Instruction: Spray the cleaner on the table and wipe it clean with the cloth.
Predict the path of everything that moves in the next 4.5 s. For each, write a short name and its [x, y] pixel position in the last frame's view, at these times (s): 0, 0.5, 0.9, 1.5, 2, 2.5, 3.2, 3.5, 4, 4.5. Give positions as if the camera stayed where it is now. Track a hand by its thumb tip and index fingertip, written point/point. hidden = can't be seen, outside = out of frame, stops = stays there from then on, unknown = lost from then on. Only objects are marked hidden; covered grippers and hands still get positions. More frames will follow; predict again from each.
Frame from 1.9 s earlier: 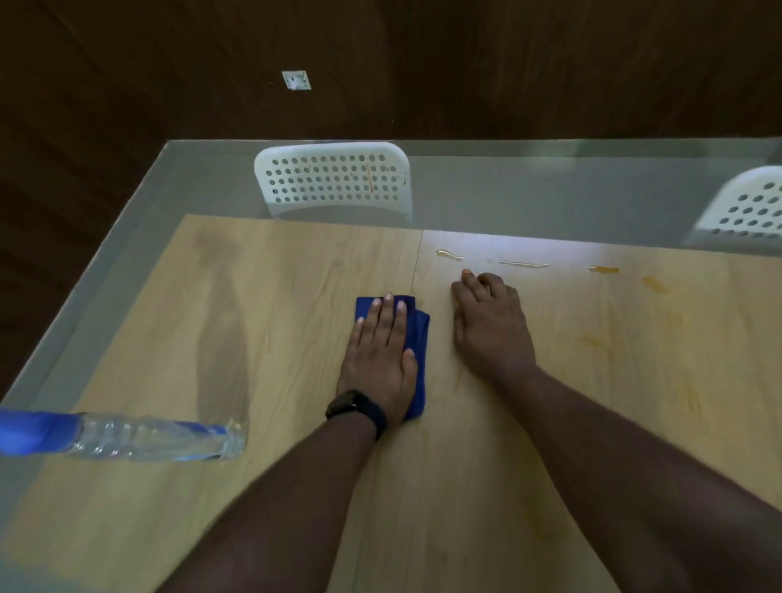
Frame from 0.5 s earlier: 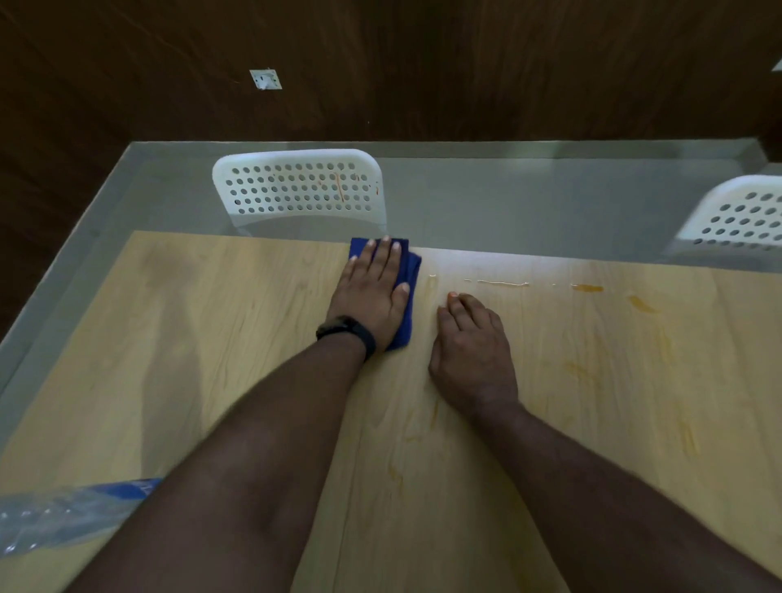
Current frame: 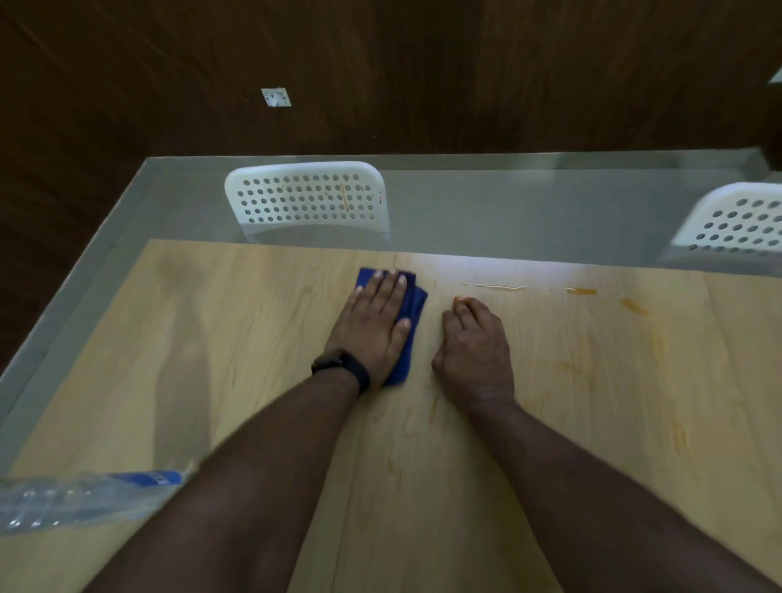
folded blue cloth: [386, 324] [402, 376] [409, 310] [412, 311] [391, 482] outside outside outside [401, 481] [430, 327]
left hand: [402, 317]/[397, 276] [423, 370]/[416, 321] [429, 301]/[419, 263] [430, 303]/[422, 264] [415, 477]/[403, 416] outside/[395, 532] outside outside [428, 476]/[407, 413] [453, 321]/[436, 279]
right hand: [447, 344]/[453, 316] [461, 357]/[458, 334] [474, 379]/[480, 340] [476, 378]/[483, 340] [477, 390]/[481, 352] [496, 576]/[501, 509] [500, 580]/[504, 517] [499, 576]/[506, 514] [502, 523]/[506, 486] [520, 378]/[527, 341]

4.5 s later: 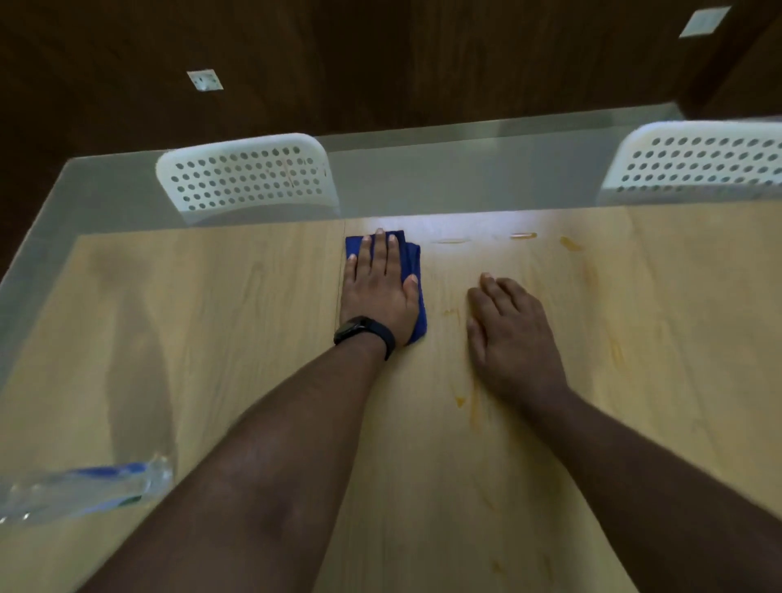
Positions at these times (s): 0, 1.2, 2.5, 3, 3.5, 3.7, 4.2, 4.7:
folded blue cloth: [385, 286] [397, 276] [383, 358] [425, 369] [401, 510] [413, 437] [388, 556] outside
left hand: [406, 277]/[385, 239] [416, 267]/[404, 228] [405, 349]/[386, 302] [449, 362]/[432, 313] [428, 500]/[406, 431] [440, 431]/[414, 376] [416, 550]/[389, 476] outside/[398, 548]
right hand: [472, 319]/[476, 286] [477, 314]/[482, 282] [477, 316]/[482, 284] [484, 320]/[486, 292] [510, 508]/[506, 448] [511, 504]/[506, 448] [513, 506]/[509, 450] [516, 514]/[510, 456]

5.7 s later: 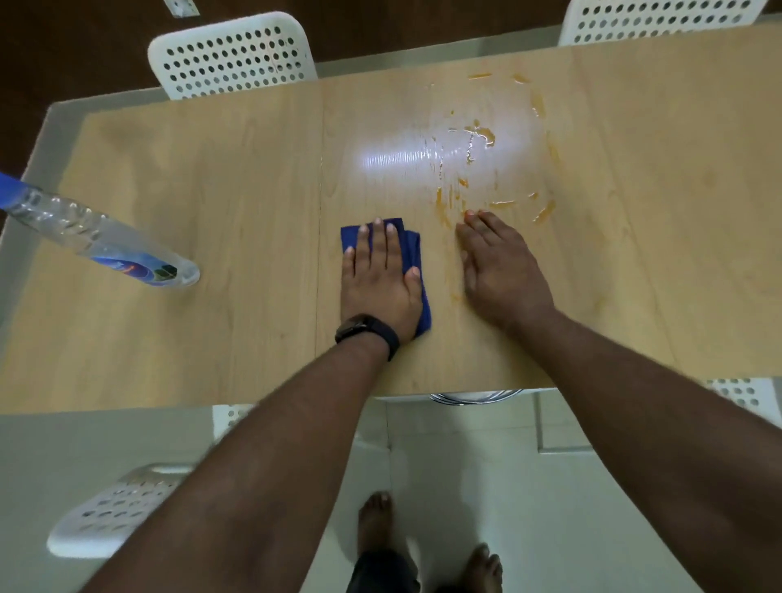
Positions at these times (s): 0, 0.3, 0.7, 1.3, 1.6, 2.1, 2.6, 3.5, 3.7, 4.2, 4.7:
folded blue cloth: [385, 278] [414, 349] [410, 351] [469, 368] [464, 367] [534, 362] [607, 347] [645, 332] [626, 276] [648, 256] [638, 255]
left hand: [406, 267]/[382, 229] [438, 346]/[425, 295] [402, 298]/[403, 250] [403, 284]/[401, 240] [416, 287]/[417, 237] [456, 292]/[453, 241] [510, 283]/[512, 229] [518, 268]/[518, 205] [529, 229]/[515, 179] [534, 220]/[508, 181] [537, 210]/[517, 162]
right hand: [467, 251]/[465, 221] [470, 255]/[467, 229] [438, 355]/[443, 319] [451, 365]/[501, 338] [450, 358]/[509, 352] [518, 351]/[583, 353] [588, 331]/[650, 321] [625, 312]/[649, 269] [606, 262]/[618, 217] [620, 243]/[632, 200] [615, 245]/[625, 200]

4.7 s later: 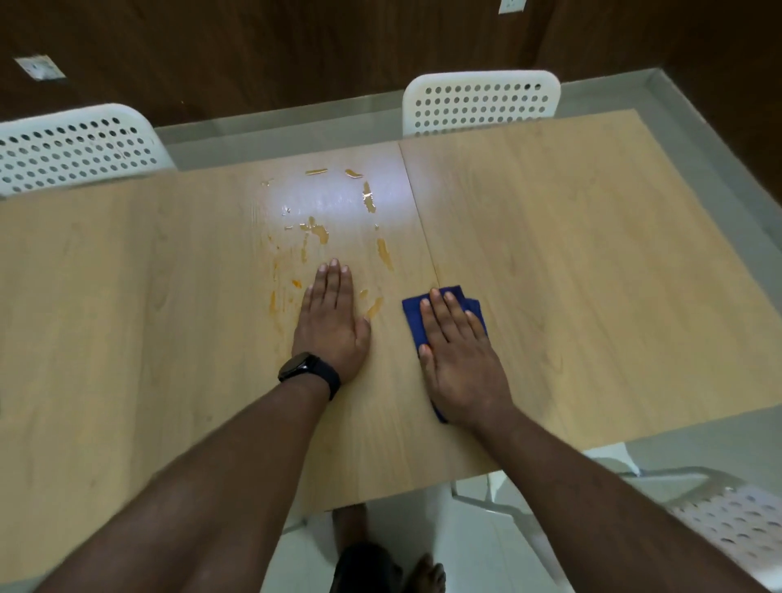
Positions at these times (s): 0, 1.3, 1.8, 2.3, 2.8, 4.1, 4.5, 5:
folded blue cloth: [448, 352] [419, 208] [406, 219] [389, 182] [388, 168] [384, 238] [409, 247] [429, 311]
left hand: [362, 312]/[339, 266] [343, 219]/[317, 193] [336, 207]/[309, 178] [335, 206]/[309, 178] [335, 206]/[309, 178] [329, 208]/[307, 180] [330, 211]/[312, 182] [313, 274]/[297, 243]
right hand: [428, 344]/[435, 299] [398, 199]/[403, 170] [387, 219]/[386, 184] [367, 176]/[373, 147] [365, 159]/[372, 132] [363, 233]/[366, 198] [389, 238]/[397, 206] [408, 304]/[411, 267]

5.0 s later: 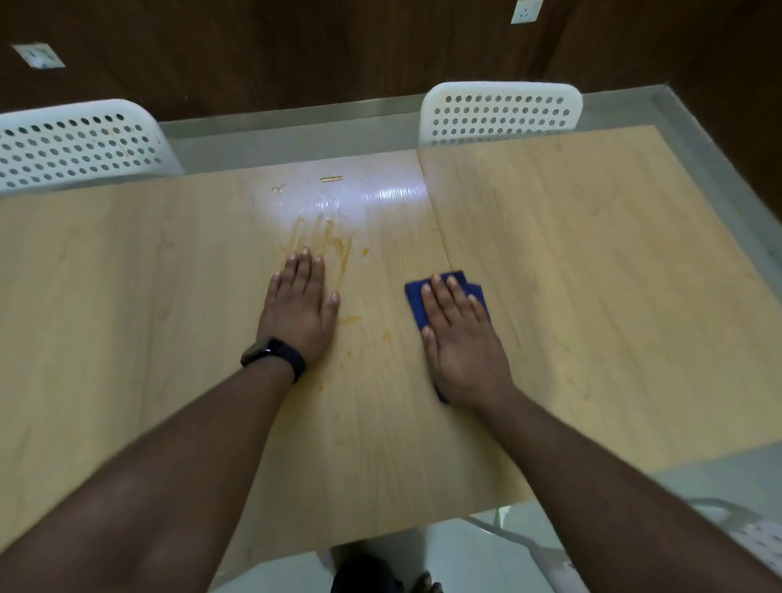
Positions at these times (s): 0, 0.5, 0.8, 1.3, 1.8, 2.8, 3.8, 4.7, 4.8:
folded blue cloth: [451, 335] [450, 440] [426, 391] [436, 393] [407, 351] [357, 226] [358, 180] [341, 287] [362, 326]
left hand: [328, 291]/[312, 257] [327, 310]/[311, 274] [327, 310]/[310, 275] [325, 310]/[309, 275] [323, 287]/[302, 248] [300, 213]/[283, 181] [298, 213]/[281, 181] [290, 227]/[283, 198] [288, 246]/[279, 216]
right hand: [429, 327]/[432, 286] [430, 442]/[425, 390] [398, 386]/[408, 338] [411, 386]/[415, 339] [387, 345]/[388, 301] [336, 219]/[341, 187] [334, 171]/[342, 145] [321, 284]/[323, 245] [343, 328]/[342, 285]

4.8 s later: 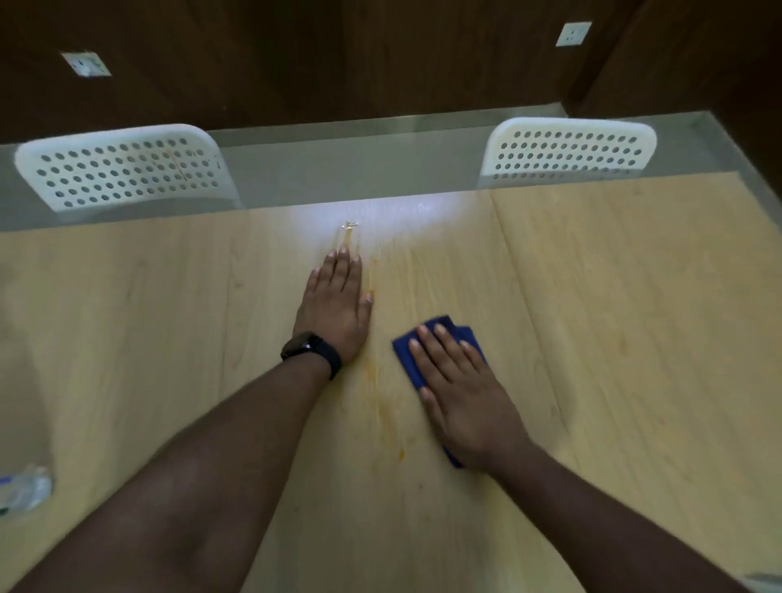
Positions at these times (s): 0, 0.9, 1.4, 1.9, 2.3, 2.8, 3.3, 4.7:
folded blue cloth: [447, 386] [461, 419] [489, 504] [450, 559] [391, 399] [409, 291] [400, 237] [367, 326]
left hand: [364, 292]/[352, 257] [339, 397]/[324, 348] [338, 397]/[322, 350] [337, 397]/[323, 351] [326, 351]/[313, 306] [324, 267]/[314, 231] [323, 264]/[310, 226] [298, 365]/[287, 319]
right hand: [426, 387]/[424, 340] [435, 408]/[443, 360] [461, 494]/[464, 438] [422, 559]/[421, 496] [363, 392]/[372, 343] [383, 281]/[393, 245] [376, 228]/[385, 197] [344, 320]/[351, 279]

